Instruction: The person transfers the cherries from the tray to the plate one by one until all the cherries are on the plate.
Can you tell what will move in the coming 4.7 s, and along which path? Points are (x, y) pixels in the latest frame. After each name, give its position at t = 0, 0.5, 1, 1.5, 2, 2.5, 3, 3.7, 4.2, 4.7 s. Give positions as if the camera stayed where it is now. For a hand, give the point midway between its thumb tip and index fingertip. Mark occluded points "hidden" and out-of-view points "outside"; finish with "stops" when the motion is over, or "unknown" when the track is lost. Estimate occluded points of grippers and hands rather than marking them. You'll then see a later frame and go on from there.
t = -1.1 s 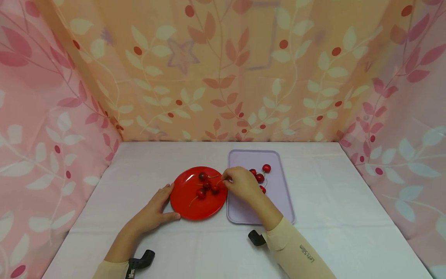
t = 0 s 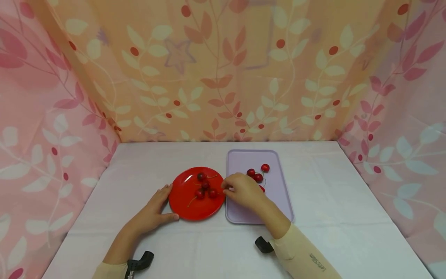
red cherry: (262, 189) (262, 189) (262, 189) (262, 189) (262, 189) (262, 189) (262, 189) (259, 190) (260, 181) (258, 178)
right hand: (222, 191) (236, 190) (246, 191) (260, 182) (263, 180) (265, 182) (267, 184) (270, 187) (271, 182) (269, 180)

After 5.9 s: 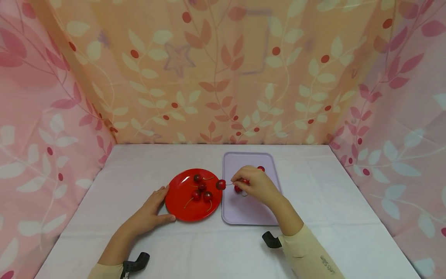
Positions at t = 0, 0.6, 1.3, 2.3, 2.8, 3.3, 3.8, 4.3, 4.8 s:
red cherry: (221, 184) (200, 198) (199, 201) stops
right hand: (232, 185) (210, 197) (206, 203) (207, 203) (222, 196) (239, 194) (250, 188) (251, 191) (249, 195)

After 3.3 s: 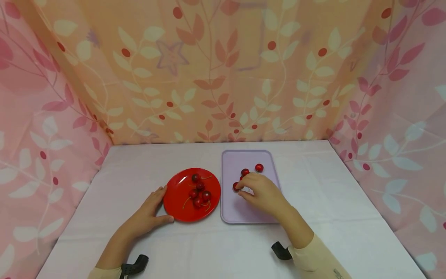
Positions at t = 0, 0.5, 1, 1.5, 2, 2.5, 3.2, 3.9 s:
right hand: (237, 193) (248, 187) (249, 190) (248, 193) (248, 193) (251, 188) (252, 183) (250, 181)

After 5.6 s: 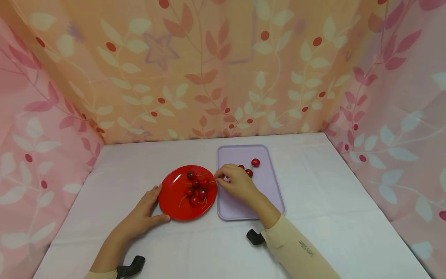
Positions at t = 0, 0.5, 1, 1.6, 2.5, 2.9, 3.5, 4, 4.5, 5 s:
right hand: (214, 180) (206, 182) (203, 184) (206, 185) (234, 180) (241, 181) (243, 189) stops

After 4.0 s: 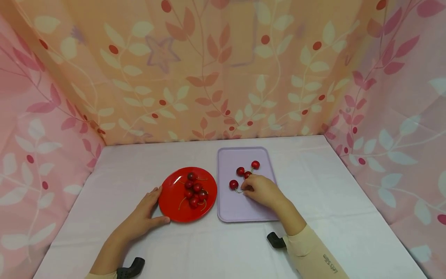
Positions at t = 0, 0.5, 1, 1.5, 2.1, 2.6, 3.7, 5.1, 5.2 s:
red cherry: (233, 184) (235, 184) (237, 183) (237, 184) (239, 184) (239, 185) (208, 184) (182, 206) (182, 206)
right hand: (243, 193) (243, 194) (243, 192) (243, 191) (242, 187) (240, 183) (205, 180) (195, 184) (198, 183)

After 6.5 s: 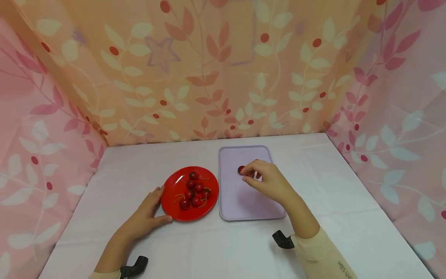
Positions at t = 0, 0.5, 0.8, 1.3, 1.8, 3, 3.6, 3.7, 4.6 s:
red cherry: (241, 170) (241, 170) (241, 170) (241, 170) (241, 170) (240, 180) (231, 178) (227, 178) (188, 182)
right hand: (242, 178) (253, 169) (255, 170) (254, 174) (252, 175) (248, 173) (239, 169) (235, 168) (186, 172)

